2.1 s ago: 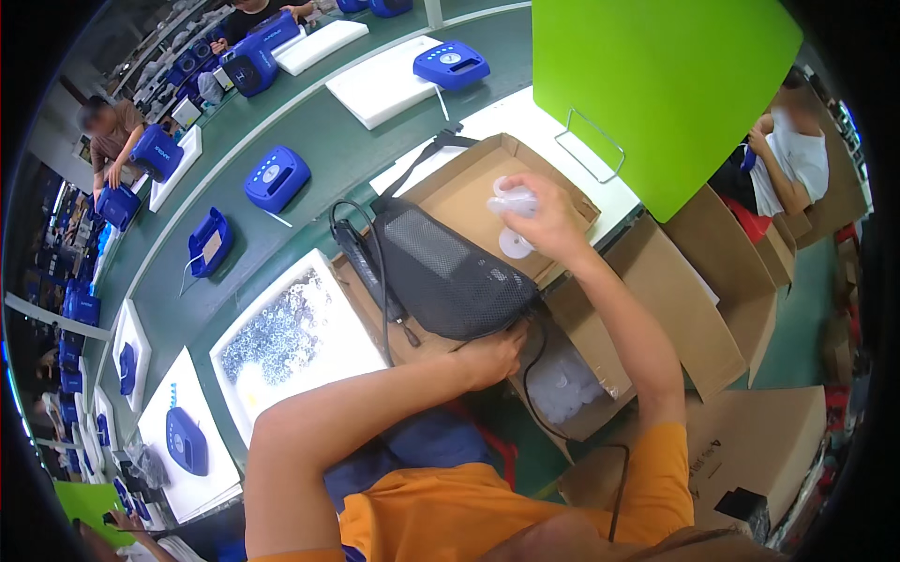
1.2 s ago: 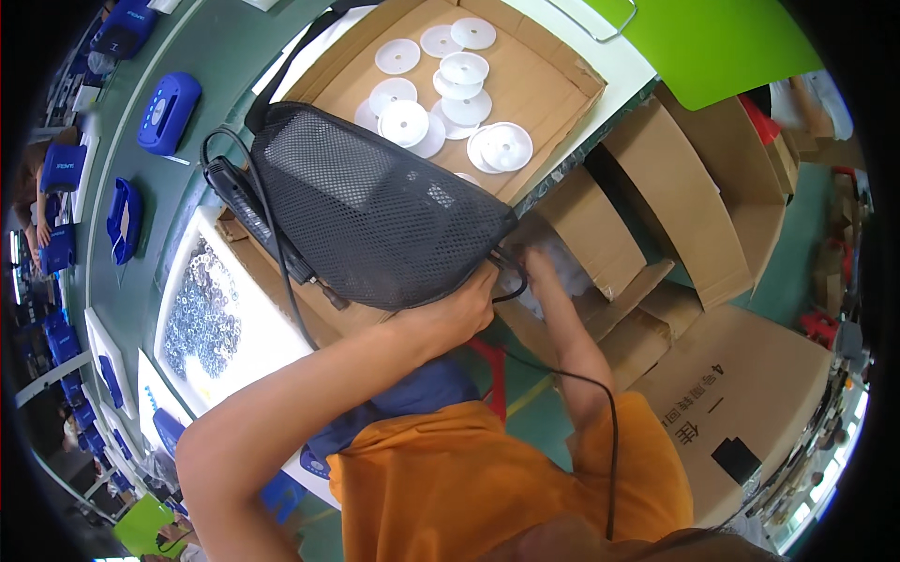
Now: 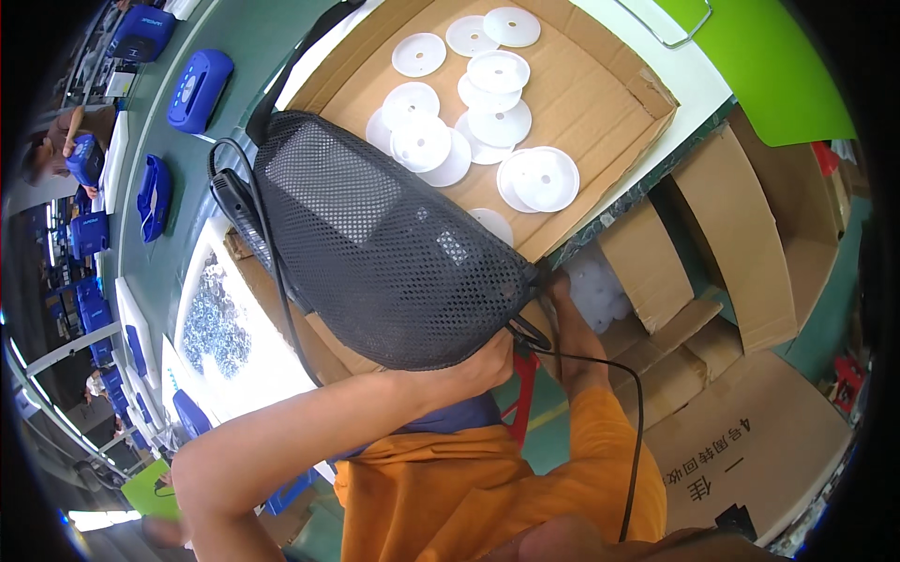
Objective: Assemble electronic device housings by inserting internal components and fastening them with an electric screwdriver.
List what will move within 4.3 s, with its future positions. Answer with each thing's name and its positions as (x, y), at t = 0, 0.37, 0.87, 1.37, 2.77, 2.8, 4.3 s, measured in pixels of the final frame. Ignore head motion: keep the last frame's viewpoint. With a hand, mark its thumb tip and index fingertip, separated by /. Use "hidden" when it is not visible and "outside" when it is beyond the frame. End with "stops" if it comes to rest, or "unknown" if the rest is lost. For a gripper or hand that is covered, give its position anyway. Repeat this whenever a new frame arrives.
handful of white plastic discs: hidden hidden (593, 295) (634, 140) (494, 69) stops
left hand: (482, 341)/(485, 308) (481, 337)/(489, 296) (506, 323)/(505, 296) (504, 313)/(501, 288) (489, 340)/(495, 302) (487, 340)/(493, 301) (461, 319)/(444, 326)
right hand: (529, 277)/(549, 260) (539, 279)/(548, 267) (587, 297)/(588, 276) (612, 155)/(606, 93) (554, 292)/(569, 270) (550, 295)/(568, 268) (558, 331)/(557, 298)

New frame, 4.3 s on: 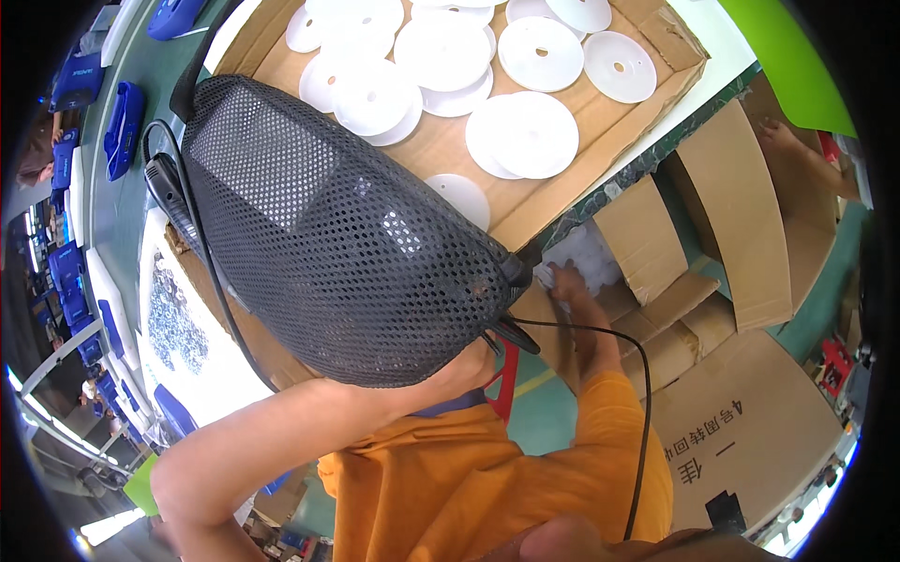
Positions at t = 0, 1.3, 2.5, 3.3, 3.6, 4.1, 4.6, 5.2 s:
handful of white plastic discs: (554, 273) (636, 281) (436, 28) stops
left hand: (439, 303)/(419, 312) (489, 302)/(483, 278) (478, 313)/(474, 279) (454, 327)/(463, 279) (460, 326)/(472, 281) (463, 334)/(471, 291) (440, 339)/(446, 297) (456, 339)/(461, 300)
right hand: (548, 298)/(547, 263) (613, 285)/(614, 262) (672, 145)/(675, 177) (521, 211)/(571, 192) (506, 213)/(549, 186) (500, 219)/(541, 196) (509, 212)/(530, 191) (506, 208)/(519, 199)

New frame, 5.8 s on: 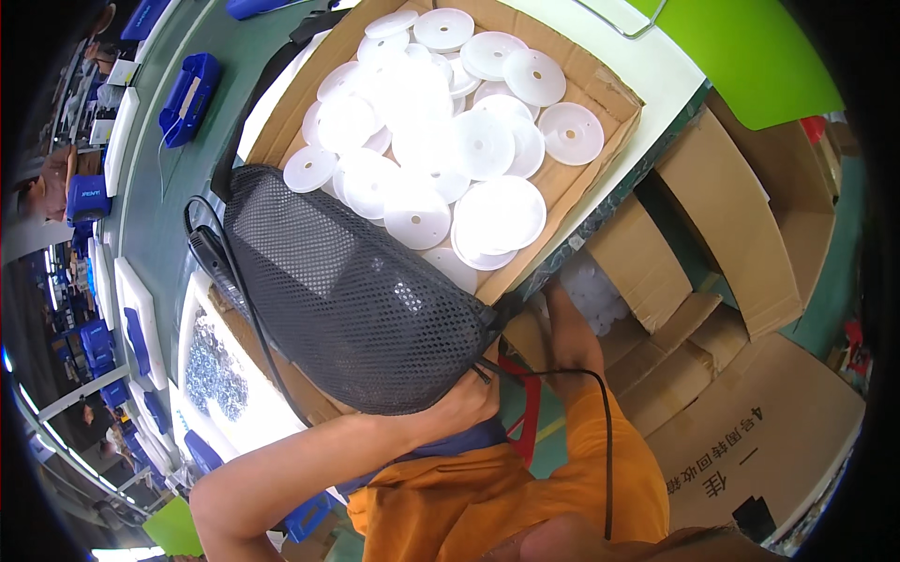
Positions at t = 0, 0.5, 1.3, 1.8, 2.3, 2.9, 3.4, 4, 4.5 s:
blue plastic device housing: (188, 100) (188, 100) (188, 100) (188, 100) (204, 65) (96, 151) (137, 460) (189, 501) (240, 430)
handful of white plastic discs: hidden (570, 308) (670, 335) (368, 121) (375, 136) stops
left hand: (463, 374)/(464, 340) (481, 365)/(480, 329) (513, 342)/(515, 320) (292, 413)/(292, 395) (229, 103)/(224, 84) (114, 176)/(109, 170) (136, 470)/(137, 453) (180, 487)/(186, 467) (216, 430)/(217, 420)
right hand: (518, 255)/(534, 248) (546, 278)/(553, 262) (663, 332)/(659, 221) (416, 167)/(369, 49) (457, 168)/(461, 27) (599, 388)/(607, 385) outside (223, 458)/(207, 422) (261, 383)/(283, 363)

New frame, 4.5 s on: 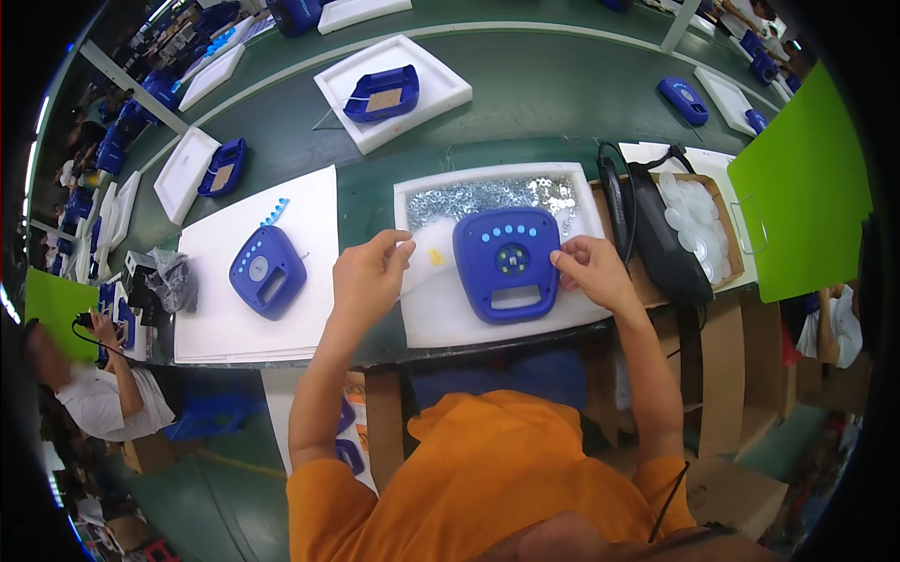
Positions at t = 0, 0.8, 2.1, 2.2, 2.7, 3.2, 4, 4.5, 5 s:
white plastic disc: hidden (699, 246) (506, 260) stops
left hand: (407, 246)/(406, 241) (412, 220)/(418, 222) (486, 216)/(488, 210) (486, 217)/(487, 211) (485, 219)/(489, 212) (485, 237)/(487, 232) (501, 264)/(507, 257) (489, 272)/(505, 262) (479, 270)/(498, 266)
right hand: (552, 252)/(555, 256) (635, 213)/(633, 216) (506, 248)/(511, 242) (508, 247)/(514, 239) (564, 219)/(568, 216) (558, 224)/(562, 223) (527, 271)/(527, 262) (541, 282)/(543, 272) (512, 304)/(520, 273)

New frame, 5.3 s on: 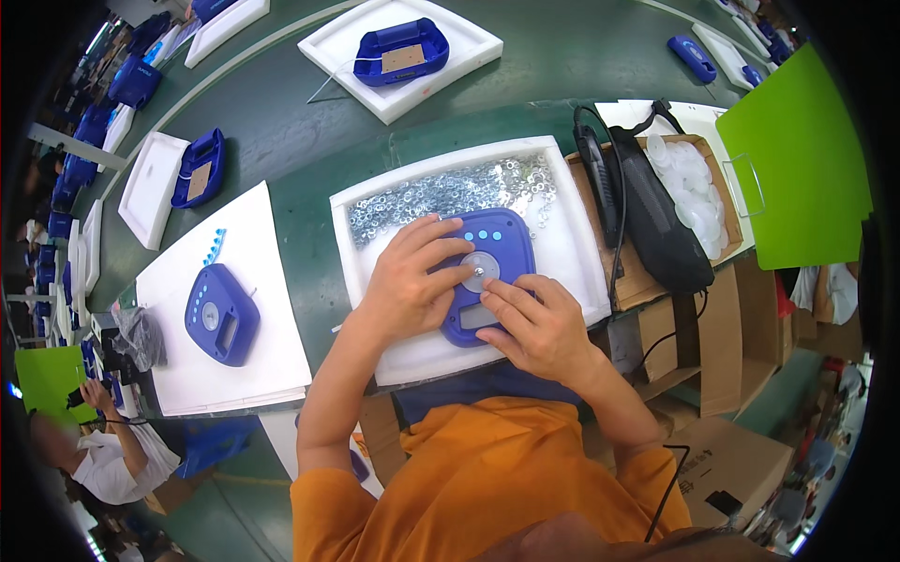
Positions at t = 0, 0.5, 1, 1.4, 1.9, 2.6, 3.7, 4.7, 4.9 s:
black electric screwdriver: (598, 183) (598, 183) (598, 183) (598, 183) (598, 174) (636, 252) (512, 243) (511, 228) (509, 234)
left hand: (445, 282)/(469, 271) (447, 282)/(467, 273) (448, 283)/(467, 274) (446, 282)/(467, 276) (450, 283)/(464, 280) (452, 278)/(469, 274) (464, 280)/(474, 274) stops
right hand: (483, 333)/(489, 298) (483, 332)/(489, 297) (486, 328)/(490, 295) (488, 323)/(490, 292) (593, 196)/(612, 179) (609, 230)/(629, 200) (466, 247)/(497, 216) (456, 239)/(484, 215) (453, 246)/(482, 219)

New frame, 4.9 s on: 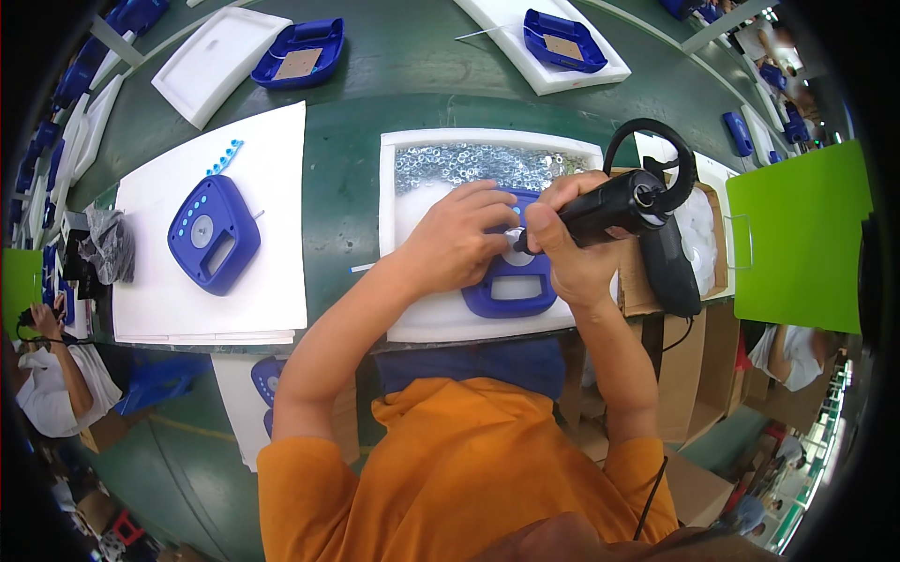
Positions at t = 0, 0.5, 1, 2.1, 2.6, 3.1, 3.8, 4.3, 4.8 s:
blue plastic device housing: (512, 254) (512, 254) (512, 254) (660, 91) (680, 95) stops
blue plastic device housing: (564, 42) (564, 42) (564, 42) (564, 42) (621, 53) (647, 61) (548, 249) (517, 253) (511, 247)
black electric screwdriver: (596, 215) (673, 224) (645, 215) (635, 214) stops
white plastic disc: (516, 249) (516, 249) (516, 249) (674, 89) (687, 95) stops
left hand: (489, 253)/(500, 249) (480, 250)/(499, 249) (484, 284)/(496, 274) (639, 114)/(643, 102) (586, 71)/(584, 60) (598, 49)/(582, 44) (479, 173)/(483, 193) (412, 214)/(406, 214) (443, 191)/(443, 186)
right hand: (527, 212)/(557, 197) (639, 235)/(643, 174) (632, 204)/(656, 192) (568, 254)/(577, 248) (556, 256)/(567, 253) (577, 253)/(588, 245) (591, 243)/(596, 208) (561, 235)/(558, 239) (611, 233)/(611, 233)

